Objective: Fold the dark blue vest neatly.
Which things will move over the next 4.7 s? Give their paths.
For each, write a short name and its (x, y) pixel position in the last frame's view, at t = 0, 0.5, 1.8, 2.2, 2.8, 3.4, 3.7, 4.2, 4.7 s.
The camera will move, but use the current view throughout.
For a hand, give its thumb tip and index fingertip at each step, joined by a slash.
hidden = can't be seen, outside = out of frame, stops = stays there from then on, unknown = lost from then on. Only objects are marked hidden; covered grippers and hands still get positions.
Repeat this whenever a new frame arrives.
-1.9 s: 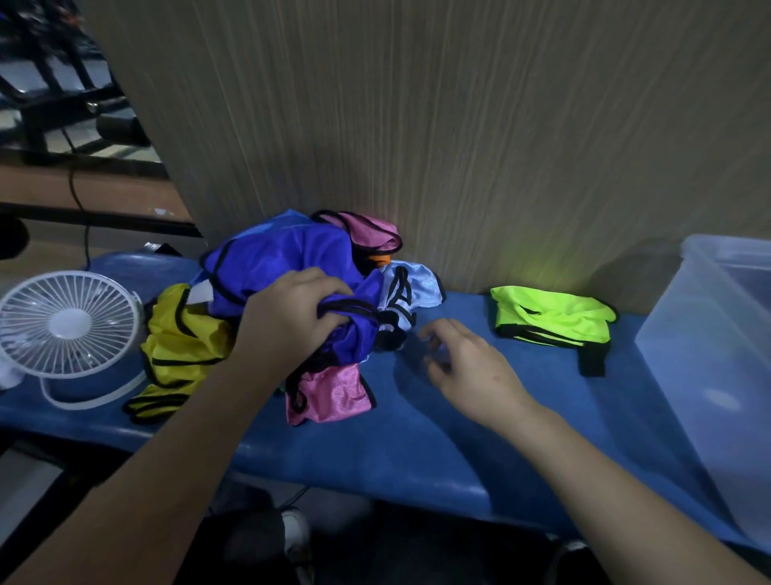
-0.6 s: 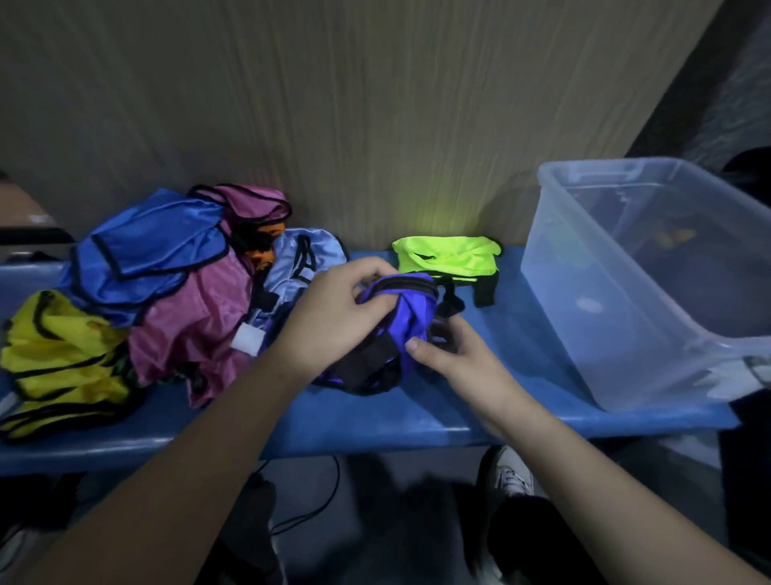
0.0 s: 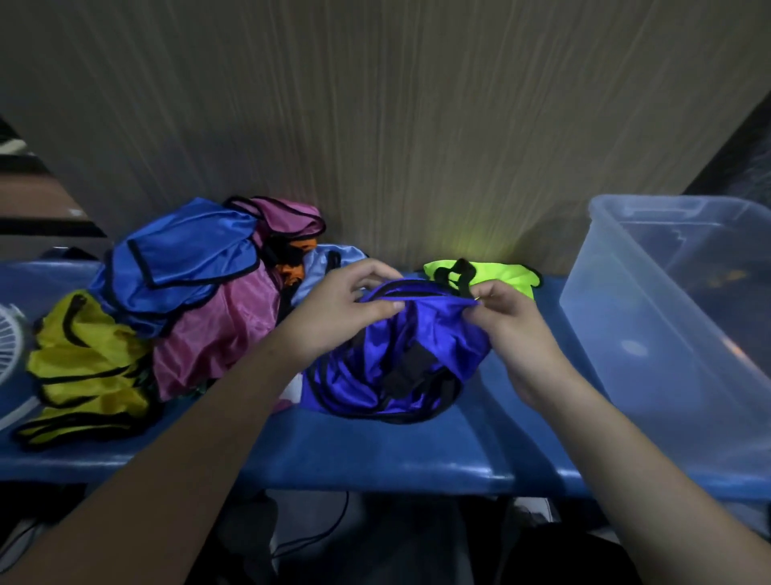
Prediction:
dark blue vest with black trim: (398, 352) (395, 355) (421, 353) (422, 346) (426, 354) (432, 340) (430, 346) (427, 342) (427, 340)
left hand: (399, 305)/(403, 286) (377, 309)/(380, 285) (318, 353)/(352, 330) (323, 300)/(336, 312) (372, 325)/(394, 310) (463, 401)/(465, 381) (413, 321)/(403, 315) (363, 338)/(418, 336) (372, 361)/(393, 369)
right hand: (464, 316)/(465, 301) (469, 311)/(466, 293) (488, 294)/(500, 317) (488, 289)/(482, 294) (497, 295)/(522, 267) (510, 325)/(508, 328) (478, 385)/(473, 378) (454, 397)/(444, 356) (498, 359)/(484, 365)

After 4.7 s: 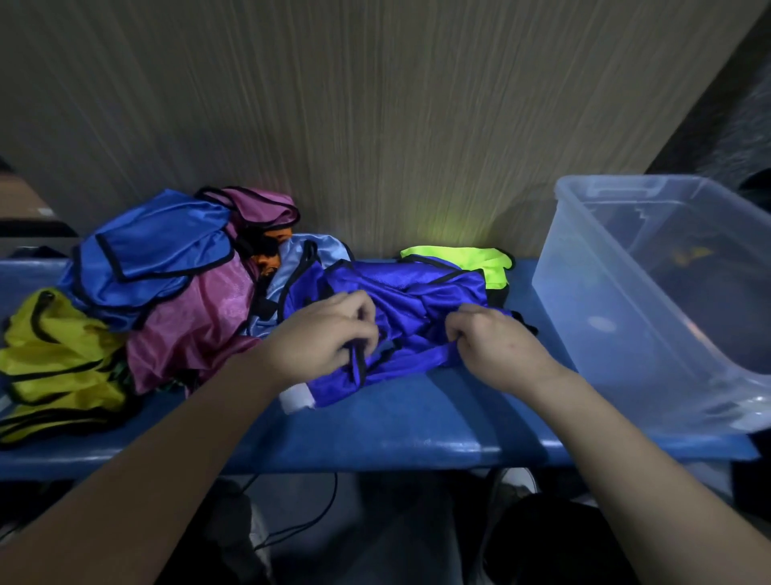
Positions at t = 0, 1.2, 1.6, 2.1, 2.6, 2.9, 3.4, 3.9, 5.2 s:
dark blue vest with black trim: (400, 323) (404, 314) (406, 317) (397, 318) (393, 325) (391, 325) (386, 330) (389, 329) (410, 433)
left hand: (347, 347)/(368, 352) (335, 336)/(380, 350) (383, 347)/(370, 324) (366, 321)/(374, 316) (370, 313)/(391, 292) (414, 333)/(434, 297) (406, 311)/(409, 311) (392, 348)/(411, 289) (360, 335)/(351, 338)
right hand: (469, 338)/(456, 344) (471, 290)/(441, 296) (480, 305)/(480, 257) (466, 312)/(433, 269) (450, 282)/(464, 312) (440, 288)/(451, 312) (397, 332)/(410, 296) (440, 297)/(440, 309) (433, 325)/(441, 337)

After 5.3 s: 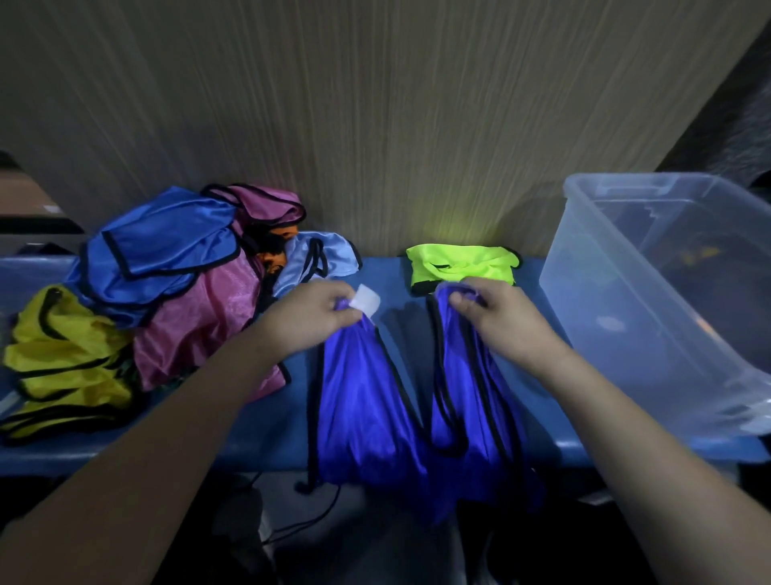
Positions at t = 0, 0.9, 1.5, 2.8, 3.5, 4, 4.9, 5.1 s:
dark blue vest with black trim: (416, 422) (395, 416) (392, 431) (394, 440) (381, 425) (382, 379) (385, 384) (386, 385)
left hand: (357, 311)/(346, 315) (369, 300)/(393, 300) (389, 326)/(408, 296) (395, 328)/(403, 315) (382, 323)/(373, 325) (314, 241)/(314, 254) (309, 232)/(300, 238) (303, 226)/(284, 244)
right hand: (451, 296)/(452, 310) (439, 306)/(420, 322) (409, 325)/(391, 337) (390, 362)/(426, 346) (376, 353)/(387, 314) (411, 391)/(415, 376) (442, 324)/(452, 326) (428, 318)/(428, 310)

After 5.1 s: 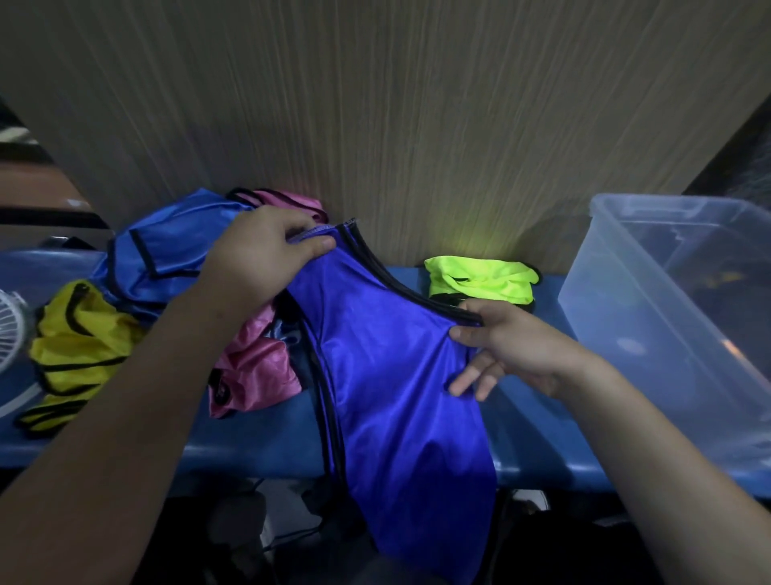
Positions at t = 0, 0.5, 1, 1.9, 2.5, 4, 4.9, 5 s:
dark blue vest with black trim: (404, 398) (401, 348) (415, 299) (430, 404) (425, 417) (416, 411) (418, 416) (418, 409)
left hand: (330, 236)/(310, 252) (364, 132)/(350, 149) (385, 85)/(368, 100) (436, 498)/(424, 476) (394, 341)/(399, 339) (369, 320)/(370, 305) (377, 328)/(368, 313) (379, 321)/(370, 310)
right hand: (449, 333)/(450, 325) (448, 269)/(444, 265) (465, 204)/(467, 199) (485, 382)/(470, 369) (515, 319)/(501, 310) (446, 305)/(436, 316) (444, 326)/(445, 320) (457, 297)/(466, 311)

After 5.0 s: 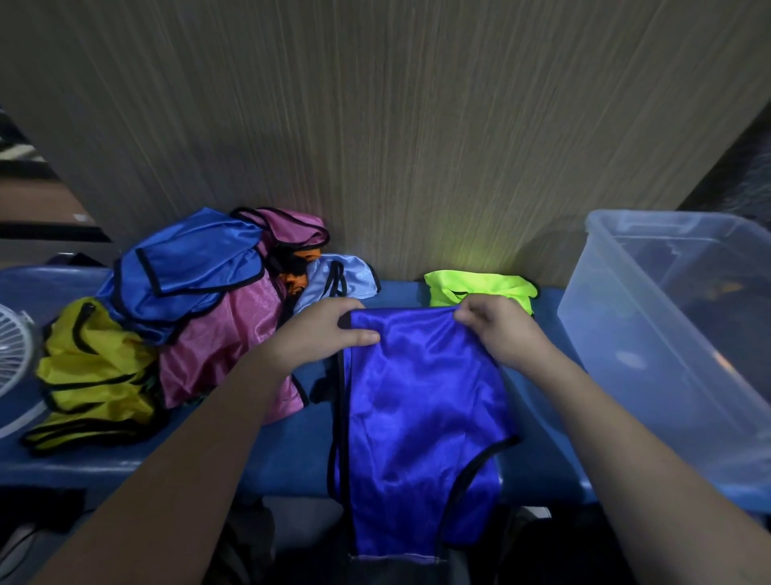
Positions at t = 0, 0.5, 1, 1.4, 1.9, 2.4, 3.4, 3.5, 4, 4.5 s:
dark blue vest with black trim: (419, 425) (417, 426) (413, 412) (414, 358) (414, 394) (419, 417) (423, 421) (423, 418) (422, 435) (421, 425)
left hand: (380, 337)/(370, 325) (376, 330)/(377, 310) (370, 307)/(360, 287) (370, 282)/(370, 271) (373, 383)/(373, 361) (371, 489)/(381, 446) (392, 366)/(385, 331) (391, 365)/(389, 335) (404, 391)/(394, 373) (409, 380)/(412, 350)
right hand: (456, 313)/(466, 326) (450, 348)/(456, 345) (458, 306)/(474, 316) (457, 288)/(459, 291) (472, 380)/(471, 365) (491, 468)/(466, 441) (457, 380)/(464, 337) (464, 386)/(478, 344) (453, 412)/(459, 348) (450, 395)/(445, 356)

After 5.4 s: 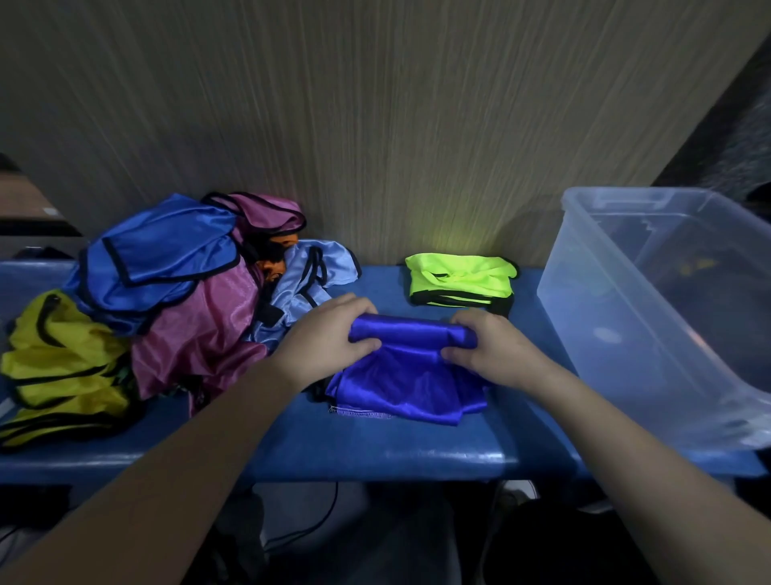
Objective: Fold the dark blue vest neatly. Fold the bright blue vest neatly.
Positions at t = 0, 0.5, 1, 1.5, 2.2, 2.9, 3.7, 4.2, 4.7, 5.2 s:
dark blue vest with black trim: (407, 368) (404, 389) (386, 351) (407, 352) (414, 344) (413, 364) (400, 377) (452, 361) (473, 348) (460, 338)
left hand: (381, 341)/(376, 323) (391, 355)/(378, 346) (379, 327)/(380, 307) (373, 323)/(380, 315) (368, 337)/(374, 322) (399, 374)/(404, 329) (366, 385)/(352, 371) (382, 360)/(373, 358) (387, 356)/(383, 359) (364, 347)/(361, 352)
right hand: (440, 353)/(451, 341) (429, 343)/(441, 337) (430, 341)/(432, 329) (439, 342)/(432, 306) (455, 344)/(444, 314) (442, 363)/(433, 341) (391, 383)/(376, 334) (446, 376)/(433, 334) (460, 356)/(447, 322) (444, 341)/(423, 312)

